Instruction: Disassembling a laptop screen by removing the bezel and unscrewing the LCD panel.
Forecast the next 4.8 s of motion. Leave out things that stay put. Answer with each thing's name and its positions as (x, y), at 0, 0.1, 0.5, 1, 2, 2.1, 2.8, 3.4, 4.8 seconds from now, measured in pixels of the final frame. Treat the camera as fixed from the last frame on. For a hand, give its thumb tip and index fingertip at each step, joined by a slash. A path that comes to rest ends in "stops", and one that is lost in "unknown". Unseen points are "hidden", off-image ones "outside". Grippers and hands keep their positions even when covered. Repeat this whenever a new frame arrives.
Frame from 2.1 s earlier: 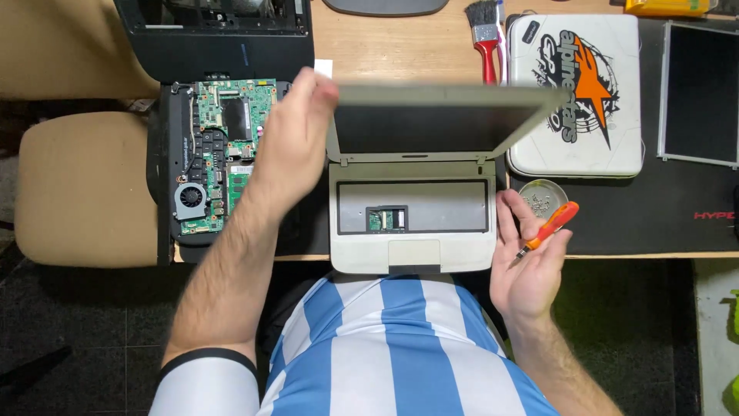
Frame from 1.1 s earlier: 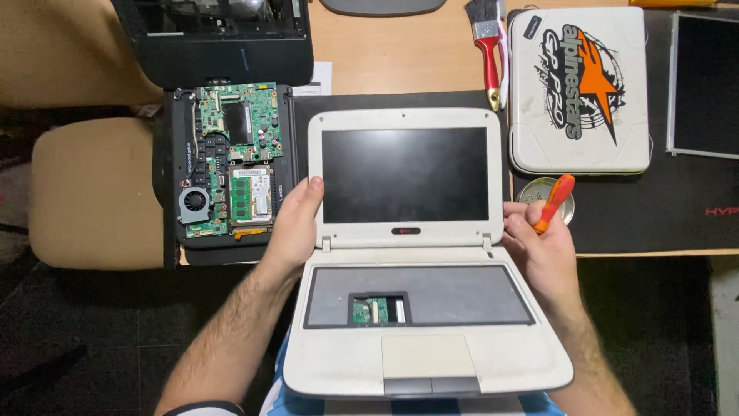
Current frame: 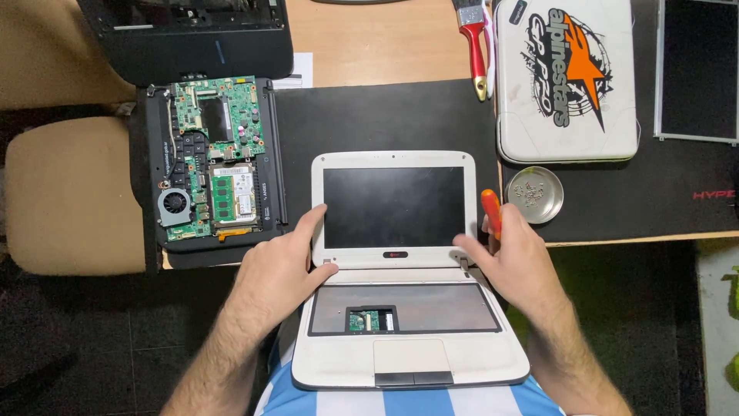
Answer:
red and orange screwdriver: (493, 220) (497, 200) (503, 142) (499, 137) (487, 143) (486, 144) (493, 143) (497, 140) (500, 133)
left hand: (329, 268)/(320, 204) (351, 253)/(350, 209) (392, 231)/(374, 176) (396, 242)/(374, 179) (390, 225)/(374, 177) stops
right hand: (460, 239)/(490, 233) (497, 203)/(491, 213) (489, 153)/(530, 109) (483, 143)/(519, 116) (494, 137)/(493, 127) (493, 138)/(482, 129) (513, 128)/(512, 127) (521, 126)/(511, 120) (533, 123)/(509, 105)

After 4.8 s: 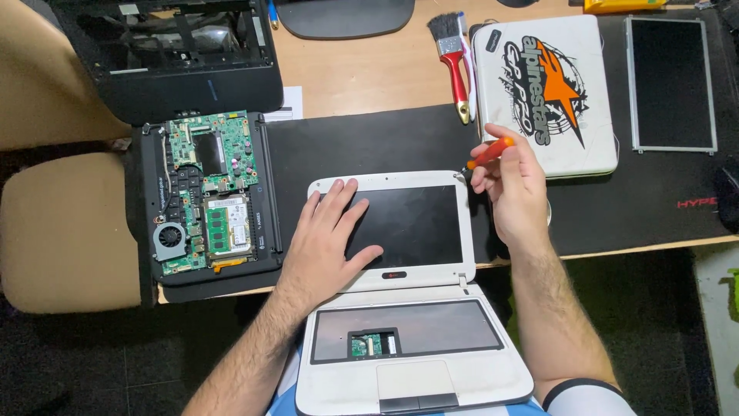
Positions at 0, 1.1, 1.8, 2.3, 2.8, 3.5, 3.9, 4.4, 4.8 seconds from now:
red and orange screwdriver: (485, 156) (579, 199) (338, 145) (333, 151) (330, 169) stops
left hand: (384, 248)/(367, 203) (380, 242)/(364, 205) (342, 229)/(329, 205) (343, 231)/(329, 205) (341, 235)/(321, 207) (348, 235)/(320, 204) (353, 233)/(327, 205) stops
right hand: (515, 146)/(491, 129) (565, 197)/(565, 195) (328, 163)/(339, 109) (323, 167)/(329, 119) (318, 175)/(322, 153) (317, 160)/(315, 155) (324, 153)/(314, 158) (329, 151)/(312, 150) (322, 159)/(323, 149)

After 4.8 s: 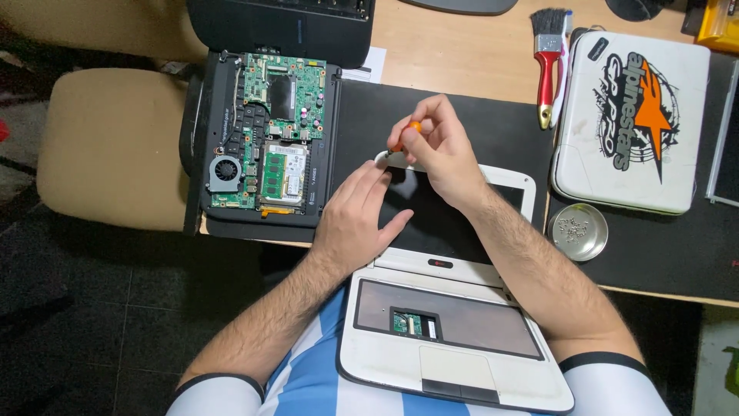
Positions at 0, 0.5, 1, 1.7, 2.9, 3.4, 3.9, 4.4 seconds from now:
right hand: (404, 127)/(406, 117) (420, 116)/(393, 109) (414, 119)/(400, 101) (405, 129)/(394, 100) (409, 124)/(397, 115) (413, 123)/(402, 114) (411, 125)/(401, 118) (408, 128)/(400, 120)

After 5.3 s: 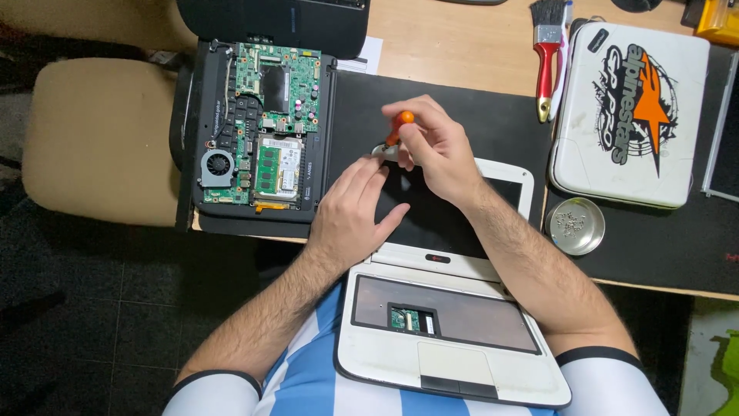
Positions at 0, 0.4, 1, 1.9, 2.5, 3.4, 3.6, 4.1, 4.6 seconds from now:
red and orange screwdriver: (396, 132) (403, 129) (510, 145) (618, 220) (389, 224) (385, 245) (389, 255) stops
left hand: (407, 205)/(387, 169) (407, 206)/(386, 171) (383, 202)/(382, 188) (364, 212)/(372, 206) (368, 213)/(367, 205) stops
right hand: (404, 125)/(390, 110) (408, 121)/(406, 109) (519, 139)/(517, 124) (600, 215)/(592, 214) (386, 239)/(382, 202) (391, 257)/(374, 230) (383, 277)/(385, 250) (385, 271)/(380, 255) (397, 250)/(379, 264)

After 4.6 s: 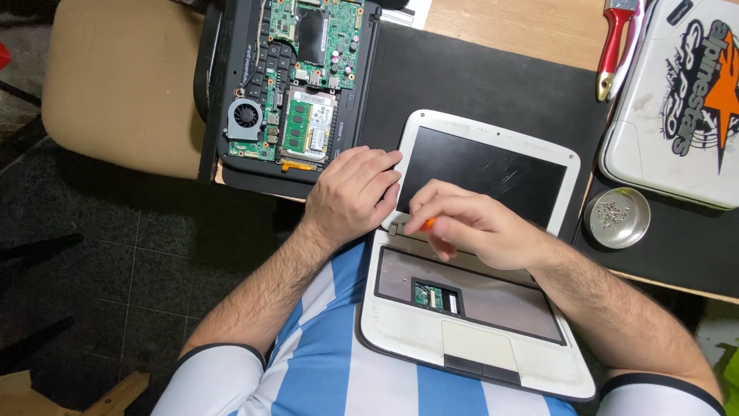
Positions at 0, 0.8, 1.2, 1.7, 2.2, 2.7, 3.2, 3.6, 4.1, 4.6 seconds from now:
red and orange screwdriver: (426, 224) (422, 218) (425, 221) (420, 221) (438, 208) (433, 205) (434, 205) (492, 200) (710, 232) (722, 213)
left hand: (401, 181)/(399, 175) (402, 180)/(399, 176) (401, 181)/(399, 175) (401, 181)/(399, 175) (401, 182)/(399, 176) (402, 181)/(401, 174) (402, 181)/(401, 174) (404, 181)/(400, 174) (405, 177)/(408, 175) (407, 171)/(412, 166)
right hand: (432, 224)/(411, 237) (431, 219)/(408, 211) (426, 232)/(416, 213) (421, 225)/(406, 227) (432, 216)/(417, 201) (426, 211)/(415, 201) (426, 211)/(415, 200) (503, 197)/(487, 191) (684, 220)/(695, 222) (695, 200)/(707, 205)

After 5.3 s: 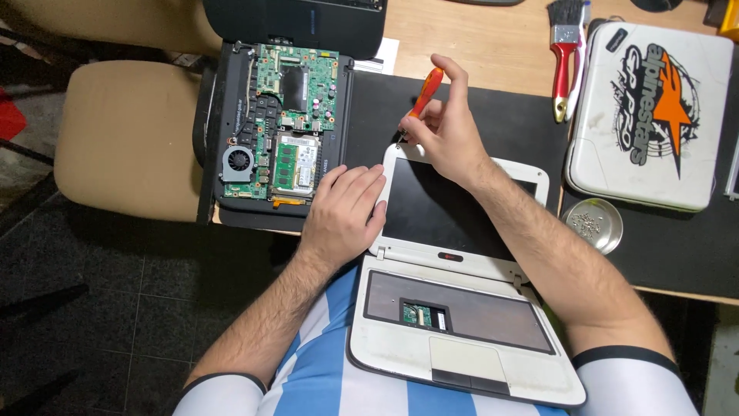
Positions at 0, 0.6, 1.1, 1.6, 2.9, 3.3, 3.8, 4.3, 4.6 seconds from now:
red and orange screwdriver: (421, 102) (413, 106) (400, 123) (402, 108) (592, 161) (589, 162) (588, 161) (582, 148) (584, 144)
right hand: (405, 120)/(429, 62) (390, 132)/(416, 74) (392, 140)/(397, 93) (390, 134)/(395, 74) (567, 169)/(614, 140) (561, 167)/(609, 146) (563, 169)/(609, 147) (576, 139)/(593, 126) (574, 137)/(594, 114)

